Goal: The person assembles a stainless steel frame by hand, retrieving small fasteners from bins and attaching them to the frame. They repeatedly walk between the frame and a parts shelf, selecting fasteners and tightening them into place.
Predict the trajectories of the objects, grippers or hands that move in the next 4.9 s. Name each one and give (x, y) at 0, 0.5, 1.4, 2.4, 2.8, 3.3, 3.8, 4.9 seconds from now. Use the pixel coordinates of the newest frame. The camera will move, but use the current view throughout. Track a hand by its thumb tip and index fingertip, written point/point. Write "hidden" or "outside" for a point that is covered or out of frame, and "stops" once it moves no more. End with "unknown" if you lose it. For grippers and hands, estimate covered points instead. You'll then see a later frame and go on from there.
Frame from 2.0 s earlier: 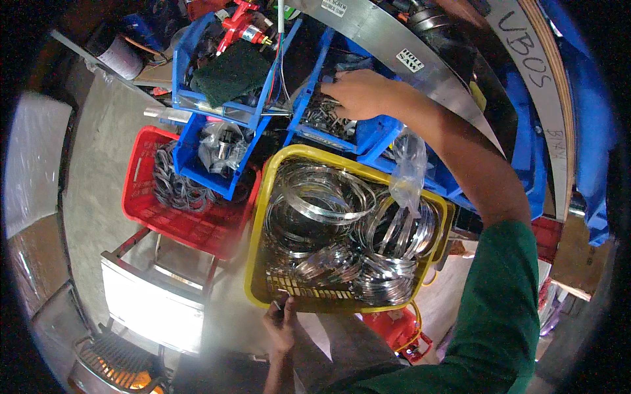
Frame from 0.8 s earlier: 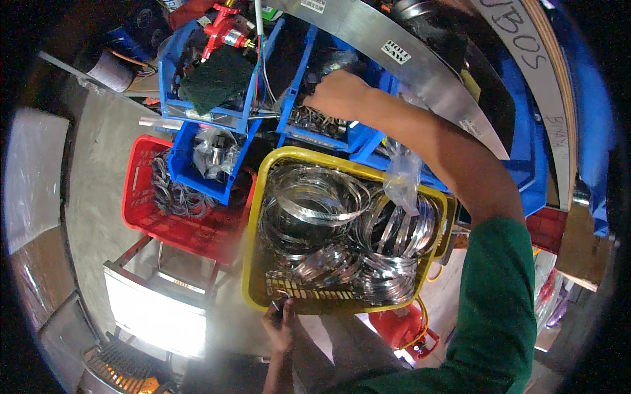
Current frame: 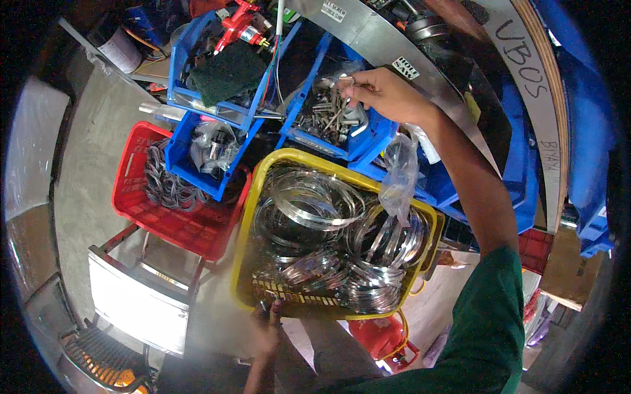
silver L-shaped hex key: (346, 87) (349, 96) (298, 226) (273, 262) (265, 273) (264, 273) (288, 281) (290, 280)
small bunch of steel hex keys: (264, 306) (264, 306) (247, 255) (228, 269) (231, 267) (240, 265) (251, 281) (249, 276)
left hand: (277, 303)/(278, 301) (276, 302)/(277, 304) (246, 252)/(265, 241) (249, 263)/(265, 255) (249, 259)/(261, 255) (252, 258)/(263, 256) (277, 273)/(287, 271) (282, 272)/(287, 271)
right hand: (347, 90)/(341, 90) (352, 91)/(337, 82) (299, 218)/(275, 192) (278, 260)/(270, 247) (264, 266)/(261, 248) (264, 267)/(262, 256) (293, 270)/(284, 253) (296, 266)/(288, 252)

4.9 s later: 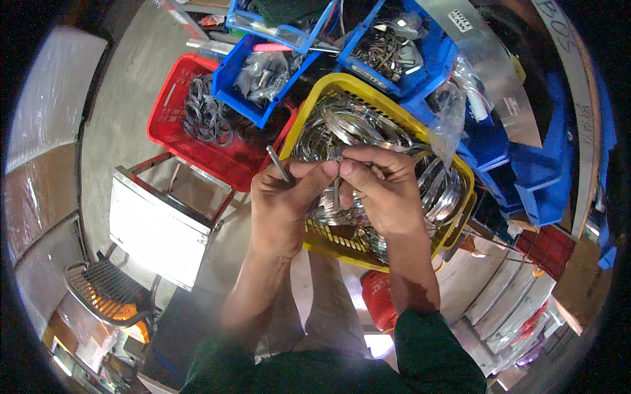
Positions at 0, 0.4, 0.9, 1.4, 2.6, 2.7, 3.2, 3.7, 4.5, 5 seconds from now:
silver L-shaped hex key: (336, 183) (382, 205) (377, 296) (363, 352) outside outside outside outside outside hidden
small bunch of steel hex keys: (294, 169) (348, 122) (361, 29) hidden hidden hidden hidden hidden hidden hidden
left hand: (331, 168)/(336, 170) (377, 127)/(373, 137) (367, 34)/(352, 30) (317, 110)/(320, 117) (373, 390)/(373, 386) outside outside outside outside outside
right hand: (346, 166)/(338, 153) (392, 193)/(385, 186) (386, 295)/(383, 287) (373, 348)/(371, 344) outside outside outside outside outside outside

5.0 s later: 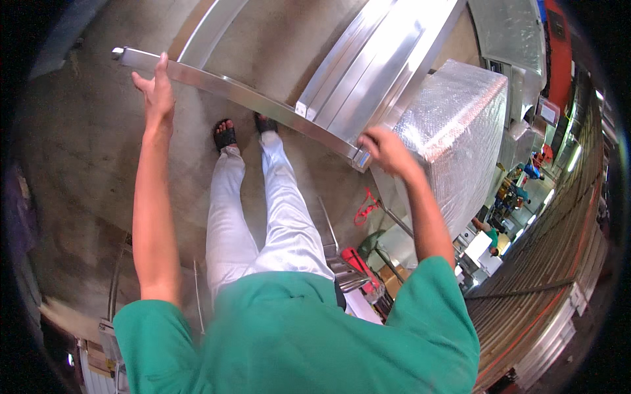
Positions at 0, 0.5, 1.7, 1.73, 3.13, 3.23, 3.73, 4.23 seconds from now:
silver L-shaped hex key: hidden hidden hidden hidden hidden hidden (180, 47) (186, 69)
left hand: (167, 60)/(138, 81) (211, 51)/(155, 70) (206, 54)/(158, 66) (206, 54)/(158, 66) (141, 74)/(133, 96) (131, 70)/(134, 77) (140, 70)/(157, 70) (133, 89)/(150, 85)
right hand: (361, 141)/(364, 139) (353, 134)/(354, 134) (352, 140)/(348, 141) (351, 140)/(347, 141) (293, 38)/(297, 41) (256, 10)/(259, 11) (170, 46)/(180, 46) (187, 64)/(192, 66)

